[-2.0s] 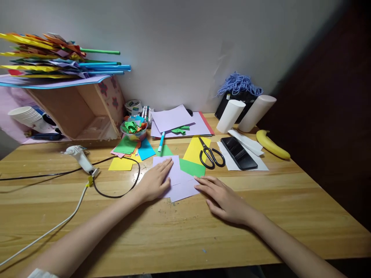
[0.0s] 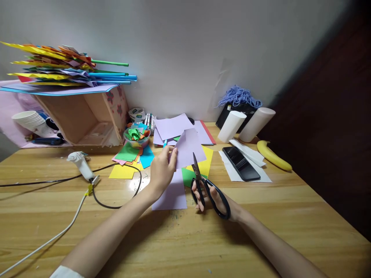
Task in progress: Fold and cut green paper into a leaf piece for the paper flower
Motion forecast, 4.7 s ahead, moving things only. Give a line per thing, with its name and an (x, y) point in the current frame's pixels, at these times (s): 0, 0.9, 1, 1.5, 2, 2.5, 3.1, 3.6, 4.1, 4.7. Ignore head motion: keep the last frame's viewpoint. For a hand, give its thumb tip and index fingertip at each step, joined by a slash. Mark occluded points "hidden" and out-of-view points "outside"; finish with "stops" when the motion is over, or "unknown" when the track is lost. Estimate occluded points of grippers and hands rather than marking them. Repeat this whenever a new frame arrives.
light purple paper sheet with creases: (189, 148) (189, 149) (190, 149) (188, 147) (193, 155) (191, 156) (185, 160) (187, 168) (185, 169) (187, 176)
left hand: (198, 152)/(198, 157) (197, 152)/(198, 157) (197, 152)/(198, 156) (197, 151)/(197, 156) (204, 156)/(204, 160) (203, 157)/(204, 161) (202, 154)/(197, 165) (205, 157)/(202, 167) (204, 156)/(200, 167) (210, 160)/(205, 171)
right hand: (233, 189)/(216, 193) (230, 192)/(218, 194) (227, 191)/(218, 194) (219, 186)/(218, 193) (227, 185)/(217, 191) (220, 184)/(219, 191) (218, 187)/(221, 194) (221, 188)/(214, 195) (216, 188)/(217, 196) (219, 190)/(217, 196)

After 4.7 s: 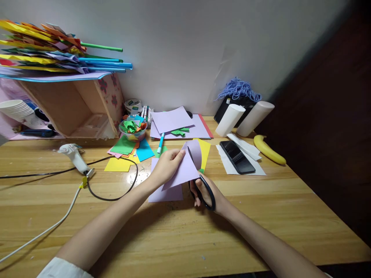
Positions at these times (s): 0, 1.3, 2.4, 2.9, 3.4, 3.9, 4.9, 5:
light purple paper sheet with creases: (183, 168) (180, 178) (179, 172) (183, 169) (197, 159) (200, 159) (194, 165) (194, 164)
black scissors: (199, 184) (200, 185) (211, 163) (213, 160) stops
left hand: (207, 152)/(201, 163) (206, 153)/(199, 165) (199, 150)/(197, 159) (201, 152)/(200, 155) (218, 173)/(215, 178) (218, 174)/(216, 180) (210, 174)/(207, 179) (211, 174)/(208, 179)
right hand: (215, 182)/(213, 188) (214, 186)/(212, 190) (224, 166)/(227, 170) (219, 171)/(213, 170) (230, 162)/(231, 160) (219, 172)/(218, 174) (229, 166)/(226, 161) (229, 166)/(229, 164)

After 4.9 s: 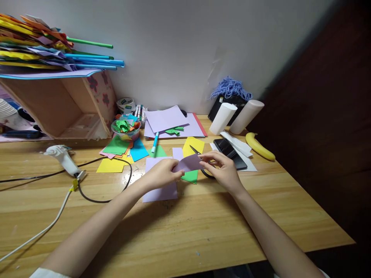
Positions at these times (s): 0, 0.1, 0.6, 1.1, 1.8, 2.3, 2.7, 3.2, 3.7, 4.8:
light purple paper sheet with creases: (188, 164) (188, 163) (190, 170) (186, 179) (186, 156) (187, 163) (187, 167) (188, 167) (188, 168) (191, 173)
left hand: (204, 173)/(201, 178) (205, 172)/(203, 177) (211, 173)/(208, 176) (206, 176)/(208, 171) (203, 169)/(206, 162) (213, 167)/(206, 166) (208, 163)/(204, 169) (208, 161)/(206, 170) (210, 161)/(207, 171) (208, 164)/(200, 177)
right hand: (223, 164)/(220, 159) (223, 164)/(222, 162) (221, 173)/(212, 176) (219, 180)/(214, 186) (221, 165)/(224, 170) (218, 168)/(223, 172) (219, 166)/(221, 171) (218, 167)/(221, 171) (219, 166)/(222, 171) (215, 171)/(213, 163)

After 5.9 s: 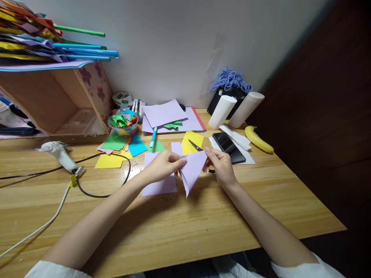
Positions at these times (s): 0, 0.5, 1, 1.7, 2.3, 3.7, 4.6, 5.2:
light purple paper sheet with creases: (191, 168) (187, 165) (192, 158) (174, 155) (190, 168) (186, 170) (190, 161) (192, 165)
left hand: (209, 162)/(199, 175) (204, 155)/(196, 170) (208, 161)/(205, 173) (200, 146)/(195, 150) (209, 166)/(207, 173) (204, 166)/(205, 172) (191, 158)/(191, 162) (212, 179)/(218, 156)
right hand: (226, 151)/(226, 165) (230, 154)/(209, 162) (215, 159)/(212, 164) (211, 163)/(210, 170) (217, 160)/(218, 159) (219, 159)/(217, 158) (226, 151)/(225, 152) (221, 154)/(221, 155)

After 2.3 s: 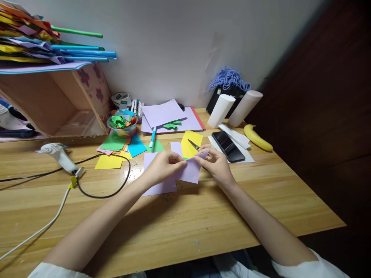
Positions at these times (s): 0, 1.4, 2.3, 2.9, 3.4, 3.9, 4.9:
light purple paper sheet with creases: (190, 168) (186, 170) (190, 161) (192, 164) (191, 157) (185, 156) (191, 155)
left hand: (208, 165)/(206, 172) (204, 165)/(204, 171) (191, 158)/(191, 162) (211, 178)/(217, 156) (200, 160)/(212, 153) (204, 153)/(204, 160) (210, 156)/(208, 158)
right hand: (216, 159)/(217, 158) (218, 159)/(217, 158) (225, 150)/(224, 151) (221, 153)/(220, 154) (226, 149)/(223, 141) (215, 167)/(211, 166) (223, 152)/(224, 153)

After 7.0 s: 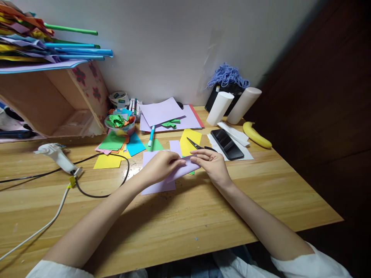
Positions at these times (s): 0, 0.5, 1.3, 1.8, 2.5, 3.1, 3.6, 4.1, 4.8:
light purple paper sheet with creases: (185, 167) (190, 159) (184, 158) (185, 162) (184, 150) (182, 150) (183, 151) (183, 151) (186, 150)
left hand: (206, 162)/(196, 172) (204, 159)/(202, 165) (204, 155)/(201, 165) (203, 157)/(201, 160) (206, 154)/(203, 160) (207, 162)/(204, 163) (188, 155)/(186, 157) (204, 161)/(203, 169) (206, 159)/(206, 169)
right hand: (211, 161)/(211, 155) (202, 167)/(204, 166) (214, 154)/(213, 165) (209, 164)/(209, 164) (211, 158)/(212, 160) (209, 159)/(209, 161) (210, 158)/(212, 161) (212, 157)/(211, 157) (211, 160)/(213, 160)

